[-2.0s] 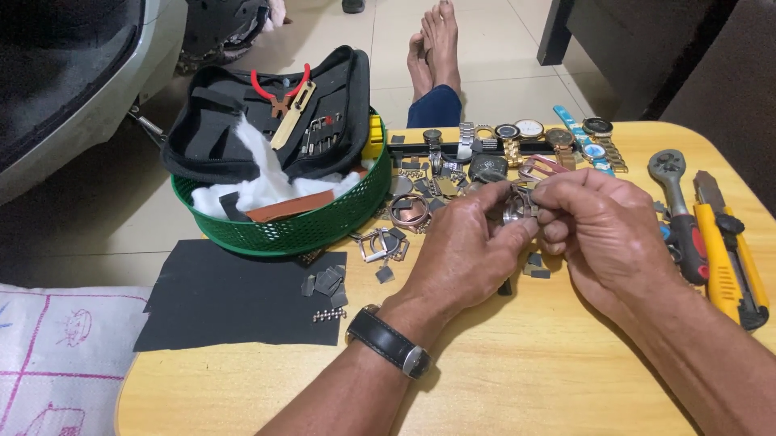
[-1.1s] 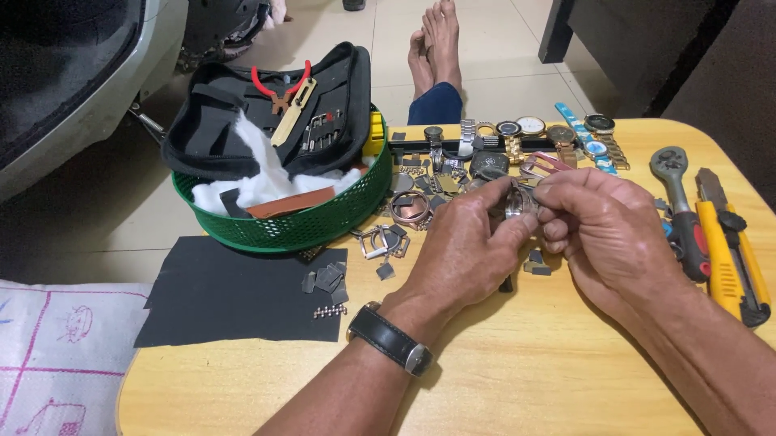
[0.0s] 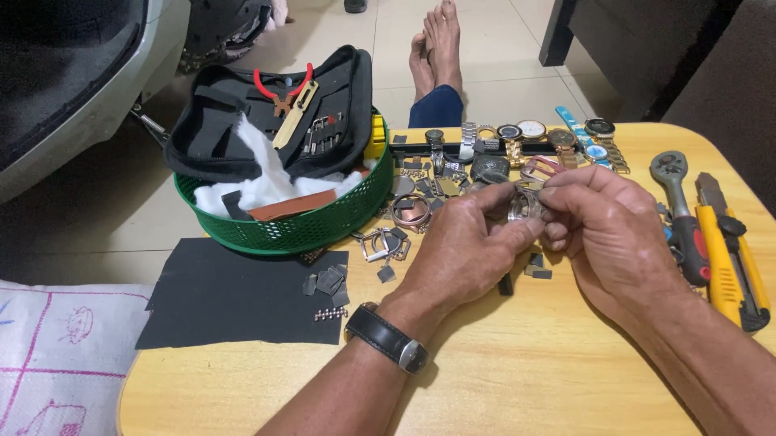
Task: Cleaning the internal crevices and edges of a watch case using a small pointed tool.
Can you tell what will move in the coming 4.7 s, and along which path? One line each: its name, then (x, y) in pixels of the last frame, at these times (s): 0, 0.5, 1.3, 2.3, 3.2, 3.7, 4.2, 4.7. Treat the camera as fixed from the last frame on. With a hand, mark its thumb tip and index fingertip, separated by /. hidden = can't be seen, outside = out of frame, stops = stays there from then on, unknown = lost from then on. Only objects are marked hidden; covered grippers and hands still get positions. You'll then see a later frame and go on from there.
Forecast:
left hand: (534, 229)/(512, 187) (532, 236)/(506, 182) (525, 240)/(504, 183) (525, 238)/(506, 182) (527, 243)/(509, 184) (543, 245)/(521, 191) (537, 246)/(529, 191) (535, 239)/(510, 181)
right hand: (553, 192)/(549, 183) (541, 202)/(540, 186) (535, 202)/(532, 192) (537, 199)/(530, 192) (536, 200)/(532, 194) (537, 199)/(529, 190) (542, 197)/(534, 188) (541, 200)/(535, 194)

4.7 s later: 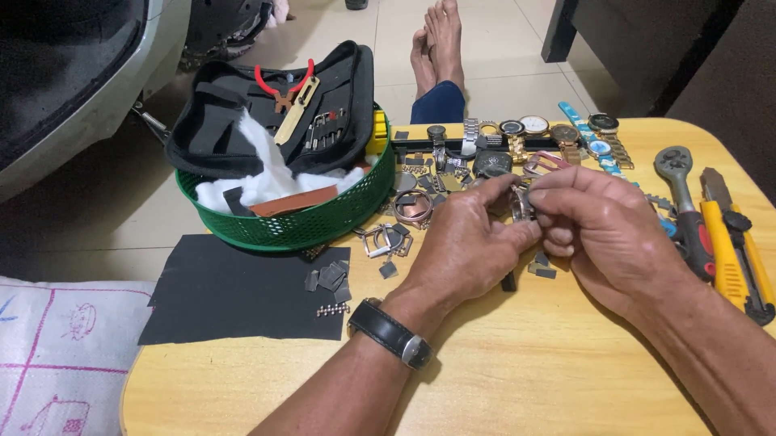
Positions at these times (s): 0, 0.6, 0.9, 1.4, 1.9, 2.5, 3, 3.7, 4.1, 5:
silver metal watch case: (520, 203) (523, 207) (522, 212) (523, 211) (528, 212) (527, 208) (529, 203) (528, 201) (526, 197) (535, 215)
left hand: (535, 235)/(510, 177) (534, 239)/(526, 182) (539, 240)/(525, 187) (537, 241)/(534, 182) (540, 242)/(533, 183) (541, 239)/(536, 182) (539, 224)/(534, 182) (540, 230)/(531, 191) (541, 225)/(532, 193) (550, 236)/(539, 204)
right hand: (542, 196)/(535, 189) (538, 191)/(530, 183) (537, 203)/(533, 192) (540, 200)/(534, 186) (540, 195)/(538, 184) (544, 190)/(542, 181) (540, 194)/(538, 182) (545, 188)/(542, 177) (544, 187)/(541, 178) (553, 197)/(556, 179)

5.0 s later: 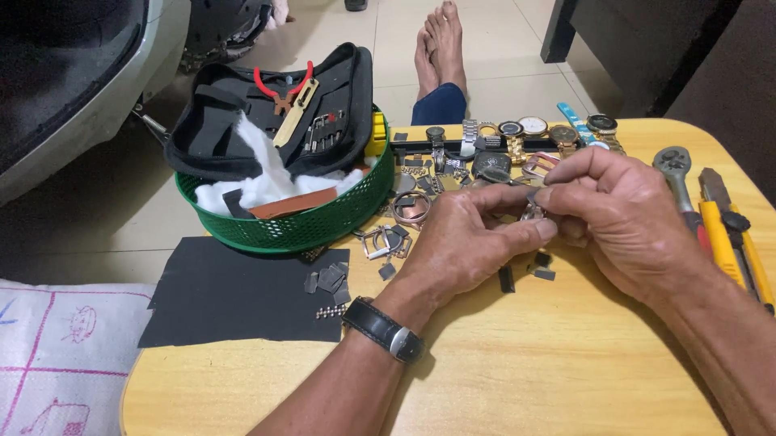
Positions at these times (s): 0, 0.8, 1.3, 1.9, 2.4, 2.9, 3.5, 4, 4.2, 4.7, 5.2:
silver metal watch case: (532, 213) (528, 195) (515, 194) (519, 196) (525, 199) (522, 200) (518, 202) (517, 206) (517, 210) (502, 211) (496, 211)
small folded gray sandpaper piece: (533, 196) (533, 181) (525, 183) (530, 182) (535, 185) (535, 189) (528, 191) (524, 192) (527, 194) (507, 196) (500, 197)
left hand: (547, 233)/(536, 201) (527, 200)/(537, 189) (527, 214)/(538, 208) (523, 215)/(533, 199) (527, 217)/(531, 192) (526, 219)/(535, 206) (524, 214)/(531, 202) (520, 224)/(522, 226) (521, 227)/(523, 221) (505, 227)/(495, 237) (503, 231)/(494, 242)
right hand: (551, 195)/(553, 176) (548, 179)/(541, 169) (539, 187)/(537, 172) (547, 181)/(540, 172) (550, 182)/(546, 173) (550, 186)/(546, 176) (543, 191)/(528, 176) (536, 193)/(528, 180) (536, 194)/(530, 182) (515, 200)/(505, 189) (510, 203)/(498, 193)

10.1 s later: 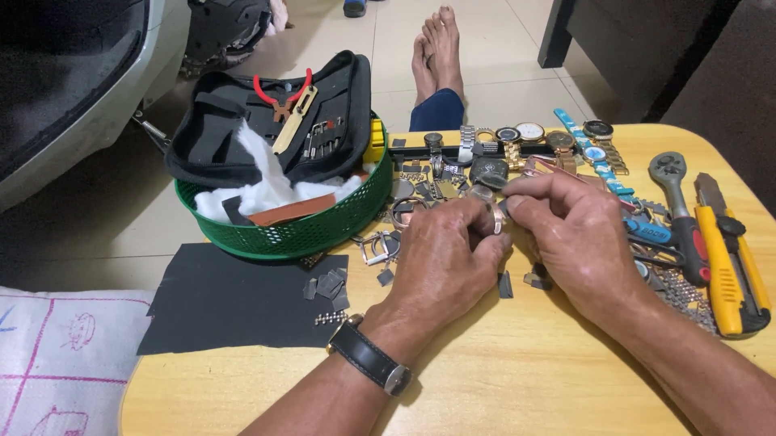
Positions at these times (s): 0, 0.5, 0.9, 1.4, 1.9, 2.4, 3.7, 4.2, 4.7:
small folded gray sandpaper piece: (504, 203) (493, 210) (499, 204) (500, 205) (502, 209) (492, 216) (505, 205) stops
left hand: (499, 241)/(489, 251) (491, 237)/(488, 242) (484, 235)/(487, 237) (502, 233)/(492, 241) (503, 241)/(494, 248) (493, 242)/(488, 249) (503, 232)/(485, 240) stops
right hand: (514, 208)/(506, 195) (504, 216)/(492, 205) (511, 208)/(501, 199) (512, 212)/(503, 196) (513, 216)/(504, 205) (505, 224)/(497, 211) (515, 214)/(507, 197) stops

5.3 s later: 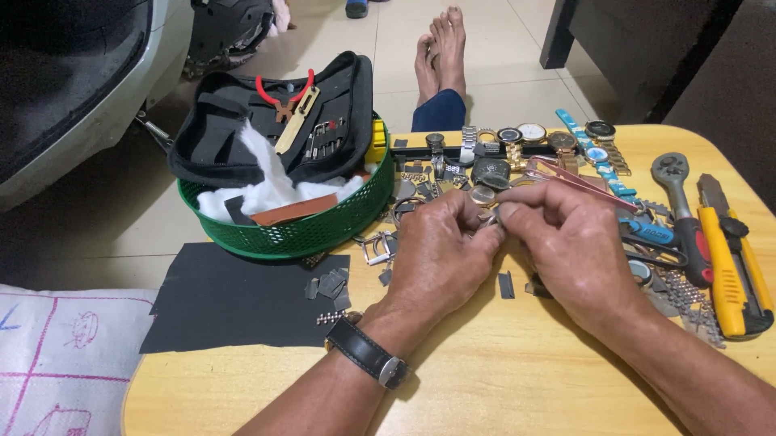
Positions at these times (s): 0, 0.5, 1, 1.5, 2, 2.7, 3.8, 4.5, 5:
small folded gray sandpaper piece: (497, 211) (493, 214) (495, 215) (495, 216) (496, 211) (508, 208) (502, 208) (510, 200) (510, 199)

